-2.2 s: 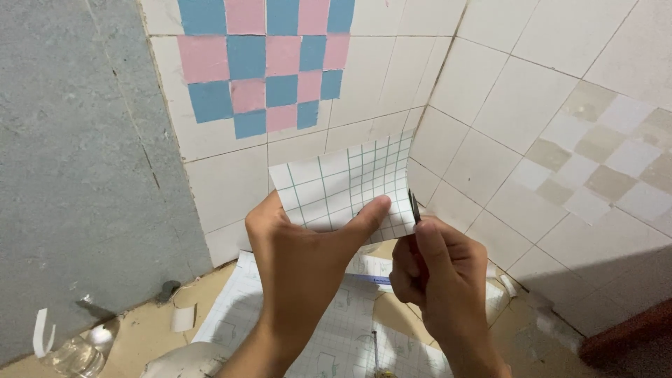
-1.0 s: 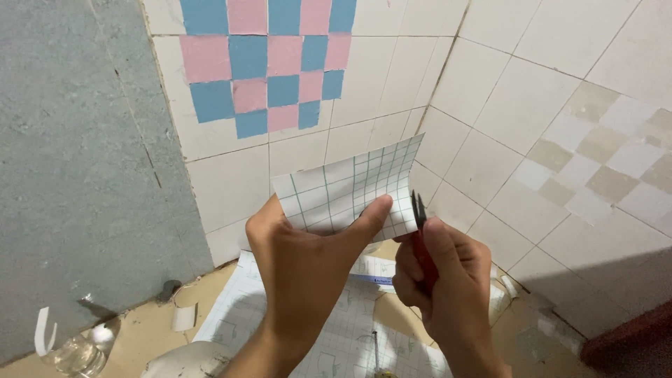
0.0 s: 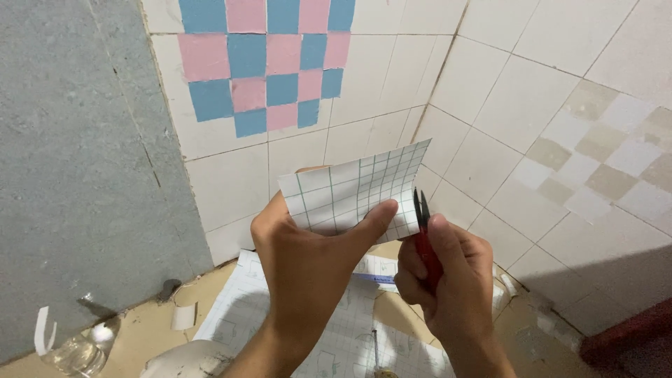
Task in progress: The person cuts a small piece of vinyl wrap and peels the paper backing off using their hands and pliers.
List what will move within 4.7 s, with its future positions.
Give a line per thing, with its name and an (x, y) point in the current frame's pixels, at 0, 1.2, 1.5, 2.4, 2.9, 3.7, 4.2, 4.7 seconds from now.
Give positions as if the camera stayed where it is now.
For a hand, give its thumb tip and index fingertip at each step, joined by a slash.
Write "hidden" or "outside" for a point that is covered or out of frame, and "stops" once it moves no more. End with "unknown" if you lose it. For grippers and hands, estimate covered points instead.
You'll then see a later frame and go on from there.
left hand: (387, 209)/(356, 192) (385, 208)/(353, 193) (388, 208)/(354, 196) (389, 208)/(352, 190) (389, 208)/(350, 191) (388, 208)/(357, 205) (392, 212)/(361, 203) (393, 212)/(362, 205)

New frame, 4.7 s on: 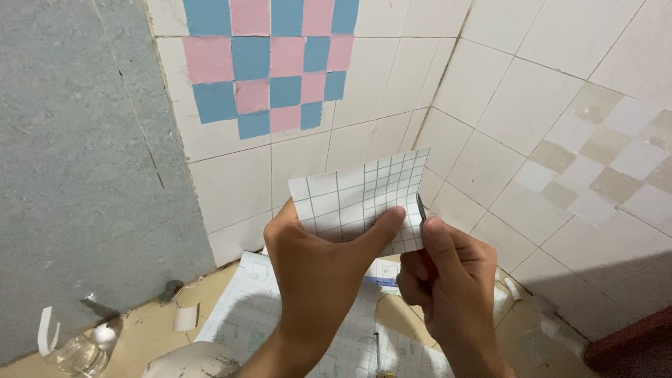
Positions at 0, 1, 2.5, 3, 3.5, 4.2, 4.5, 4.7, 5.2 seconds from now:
vinyl piece with grid paper backing: (361, 204) (365, 204) (385, 219) (390, 222) (392, 222) (380, 206) (394, 221) (405, 233) (412, 240)
red-handled snips: (424, 240) (432, 237) (444, 232) (446, 230) (447, 225) (443, 236) (451, 233) (458, 232) (462, 232)
left hand: (394, 216)/(363, 209) (382, 205)/(364, 214) (401, 212)/(382, 229) (404, 214)/(389, 222) (404, 217)/(391, 223) (374, 195)/(375, 220) (395, 206)/(382, 247) (404, 215)/(391, 252) (408, 224)/(401, 243)
right hand: (435, 221)/(419, 256) (449, 221)/(419, 251) (460, 212)/(430, 245) (463, 212)/(429, 249) (463, 207)/(430, 244) (456, 216)/(420, 243) (468, 212)/(430, 239) (479, 214)/(432, 233) (483, 215)/(433, 232)

